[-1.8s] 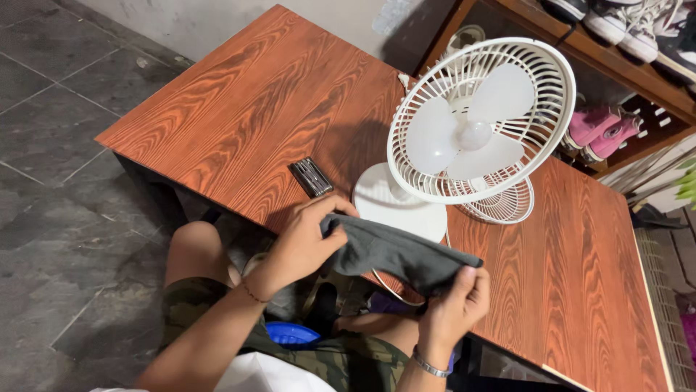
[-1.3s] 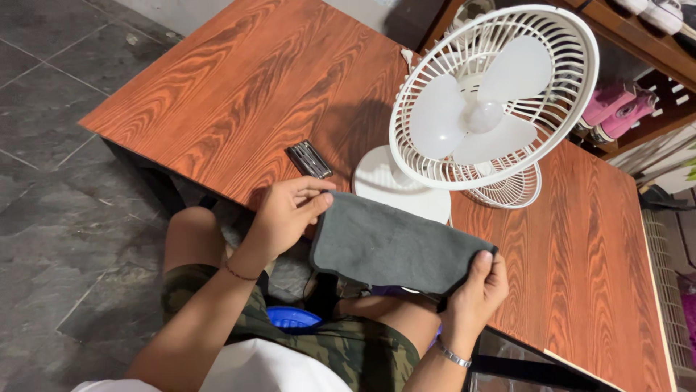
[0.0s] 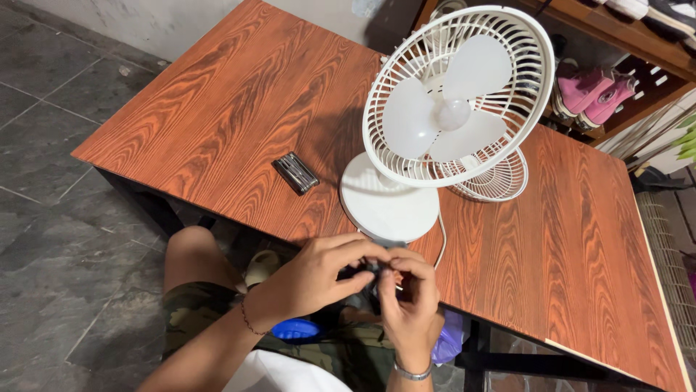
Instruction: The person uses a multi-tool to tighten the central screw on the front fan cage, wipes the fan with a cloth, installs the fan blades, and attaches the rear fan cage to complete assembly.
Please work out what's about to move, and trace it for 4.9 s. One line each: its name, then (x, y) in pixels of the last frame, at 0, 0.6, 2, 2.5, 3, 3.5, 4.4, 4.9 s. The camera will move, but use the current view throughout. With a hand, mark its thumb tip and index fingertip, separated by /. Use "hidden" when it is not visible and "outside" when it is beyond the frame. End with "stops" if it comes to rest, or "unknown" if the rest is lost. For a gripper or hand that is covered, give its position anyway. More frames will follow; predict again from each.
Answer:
grey cleaning cloth: (375, 278) (333, 264) (360, 276) (343, 255) (381, 225) (374, 186) (432, 202) (480, 262)
left hand: (371, 279)/(383, 260) (322, 233)/(335, 232) (346, 263)/(359, 228) (316, 195)/(321, 190) (364, 197)/(360, 169) (393, 193)/(375, 186) (442, 226)/(450, 193) (486, 251)/(510, 234)
right hand: (385, 271)/(398, 262) (364, 271)/(376, 262) (366, 273)/(372, 255) (378, 261)/(383, 248) (421, 223)/(435, 210) (426, 213)/(447, 191) (466, 226)/(479, 213) (489, 249)/(506, 234)

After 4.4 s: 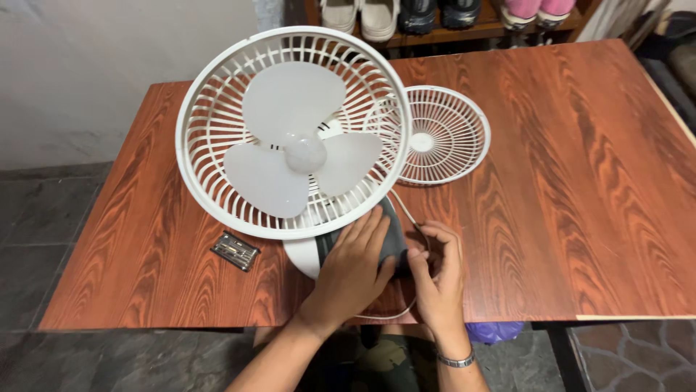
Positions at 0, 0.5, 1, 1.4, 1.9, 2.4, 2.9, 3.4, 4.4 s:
grey cleaning cloth: (368, 237) (436, 295) (495, 244) (477, 271) stops
white front fan cage with logo: (428, 136) (428, 136) (428, 136) (428, 136) (522, 106) (505, 223) (338, 246) (286, 154) (296, 156)
white desk fan: (304, 157) (304, 157) (304, 157) (304, 157) (304, 157) (304, 157) (304, 157) (300, 205) (305, 202)
left hand: (388, 260)/(382, 220) (422, 291)/(449, 255) (403, 259)/(418, 238) (410, 255)/(421, 235) (391, 261)/(403, 247) (324, 317)/(334, 288) (248, 296)/(205, 214) (149, 188)/(121, 139) (166, 203)/(158, 143)
right hand: (414, 250)/(422, 229) (445, 269)/(460, 243) (429, 261)/(442, 226) (435, 209)/(440, 177) (571, 163)/(581, 151) (650, 301)/(653, 263) (428, 262)/(443, 201) (335, 148)/(374, 75) (335, 159)/(367, 92)

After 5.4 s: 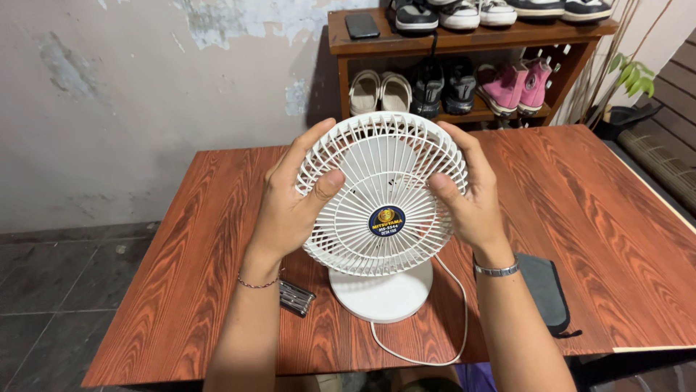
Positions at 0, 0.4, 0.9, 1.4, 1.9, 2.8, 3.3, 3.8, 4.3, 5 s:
white front fan cage with logo: (382, 196) (381, 196) (381, 198) (379, 197) (382, 193) (377, 190) (378, 190) (380, 195) (378, 193) (385, 182)
left hand: (345, 174)/(332, 125) (341, 188)/(334, 132) (317, 197)/(309, 155) (304, 222)/(297, 196) (327, 232)/(293, 200) (307, 195)/(295, 165) (329, 174)/(308, 142) (361, 160)/(339, 124) (377, 130)/(355, 119) (381, 135)/(373, 91)
right hand: (433, 178)/(441, 129) (431, 188)/(443, 135) (440, 195)/(451, 150) (445, 210)/(448, 177) (452, 212)/(458, 184) (438, 204)/(468, 165) (433, 185)/(456, 149) (430, 175)/(448, 143) (419, 141)/(438, 123) (395, 126)/(387, 111)

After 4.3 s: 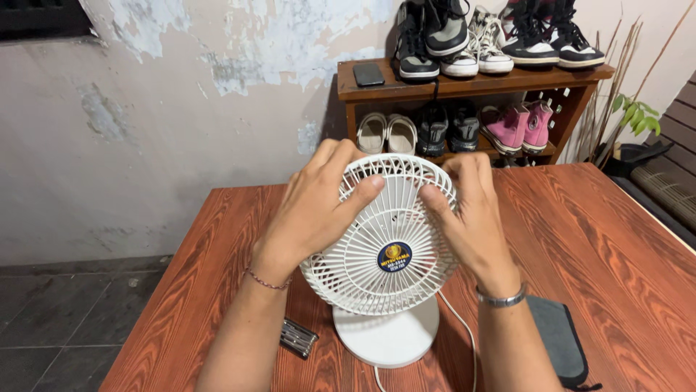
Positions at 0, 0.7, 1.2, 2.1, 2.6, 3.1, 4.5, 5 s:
grey cleaning cloth: (556, 340) (556, 340) (556, 340) (556, 340) (556, 340) (516, 328) outside outside
white front fan cage with logo: (383, 235) (389, 227) (385, 231) (385, 235) (381, 227) (389, 223) stops
white desk fan: (385, 272) (389, 259) (386, 261) (385, 266) (385, 258) (389, 251) stops
left hand: (381, 177)/(360, 164) (384, 182)/(377, 140) (337, 235)/(313, 204) (300, 270)/(310, 243) (291, 273)/(309, 240) (365, 325)/(357, 302) (336, 317)/(342, 300) (338, 321)/(346, 302)
right hand: (423, 185)/(441, 167) (399, 171)/(391, 156) (422, 191)/(431, 169) (458, 246)/(438, 230) (469, 268)/(454, 242) (508, 317)/(517, 310) (365, 364)/(359, 342) (393, 379)/(383, 360)

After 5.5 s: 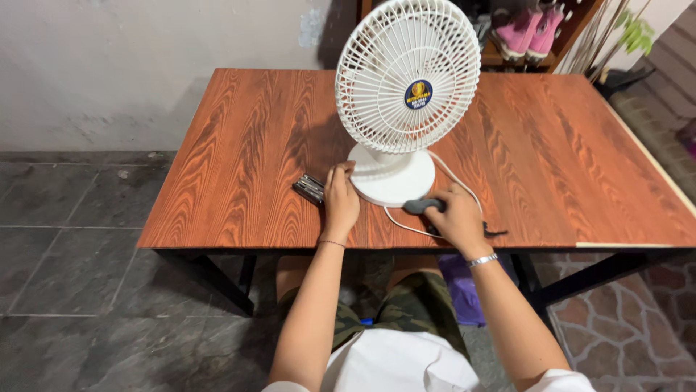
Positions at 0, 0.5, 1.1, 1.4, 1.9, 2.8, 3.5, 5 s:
grey cleaning cloth: (433, 208) (459, 19) (432, 11) (478, 38) (438, 170) (478, 176) stops
folding multi-tool: (309, 189) (309, 189) (309, 189) (309, 189) (309, 189) (309, 189) (360, 202) (393, 210)
left hand: (345, 180)/(353, 163) (324, 116)/(320, 101) (382, 65)/(358, 25) (381, 69)/(357, 28) (369, 69)/(349, 34) (301, 185)/(316, 160) (358, 213)/(355, 188) (394, 227)/(389, 210)
right hand: (430, 207)/(430, 198) (470, 35)/outside (438, 5)/outside (482, 46)/(473, 23) (447, 153)/(444, 145) (446, 176)/(446, 165) (403, 212)/(399, 199) (403, 221)/(404, 213)

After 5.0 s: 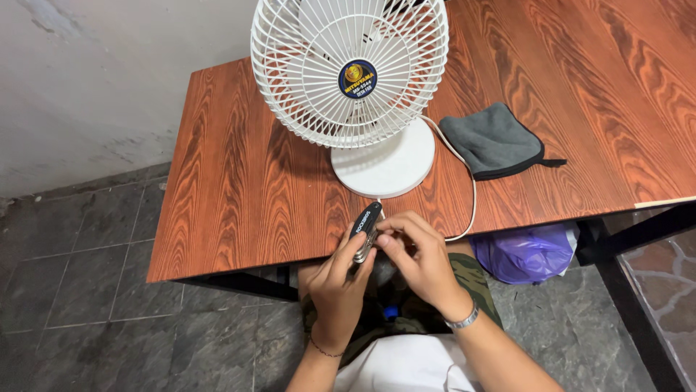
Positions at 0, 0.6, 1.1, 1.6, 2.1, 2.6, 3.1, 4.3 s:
folding multi-tool: (367, 229) (369, 238) (372, 254) (337, 217) (307, 198) (287, 197) (277, 186) (263, 191)
left hand: (371, 249)/(359, 232) (372, 248)/(359, 211) (364, 259)/(362, 235) (343, 222)/(337, 200) (317, 191)/(313, 180) (291, 176)/(300, 189) (290, 173)/(291, 181) (284, 209)/(276, 192)
right hand: (382, 239)/(383, 228) (363, 275)/(361, 253) (388, 273)/(378, 232) (361, 238)/(364, 198) (333, 215)/(340, 199) (302, 212)/(303, 195) (288, 210)/(295, 176) (274, 188)/(270, 166)

